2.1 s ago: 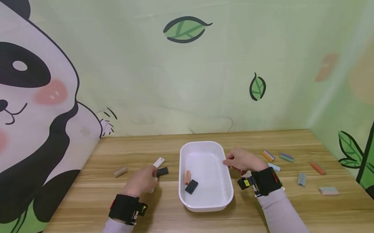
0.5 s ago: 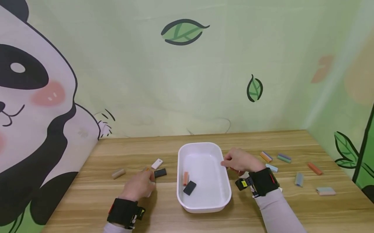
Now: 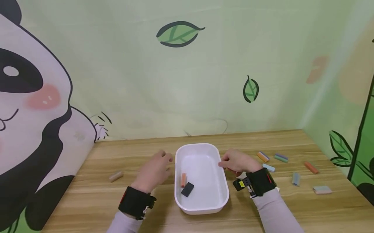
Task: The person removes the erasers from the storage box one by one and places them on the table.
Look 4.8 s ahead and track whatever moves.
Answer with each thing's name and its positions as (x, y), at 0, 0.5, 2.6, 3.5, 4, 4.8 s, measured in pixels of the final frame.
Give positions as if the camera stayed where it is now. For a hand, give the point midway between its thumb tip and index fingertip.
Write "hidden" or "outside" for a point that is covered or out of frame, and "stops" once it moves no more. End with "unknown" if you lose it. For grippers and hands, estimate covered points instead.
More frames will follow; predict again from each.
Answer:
black eraser: (188, 189) (188, 189) hidden (169, 176) (119, 195) (108, 204)
left hand: (171, 162) (190, 167) (199, 181) (172, 175) (128, 191) (117, 197)

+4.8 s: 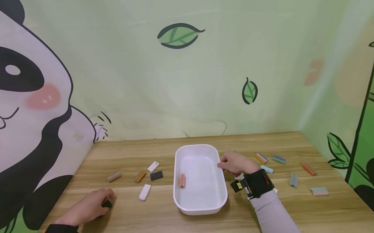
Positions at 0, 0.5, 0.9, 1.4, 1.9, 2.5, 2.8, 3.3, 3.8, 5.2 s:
left hand: (116, 197) (117, 193) (131, 178) (173, 167) (187, 173) (186, 175) (186, 176) (192, 171) (167, 149) unknown

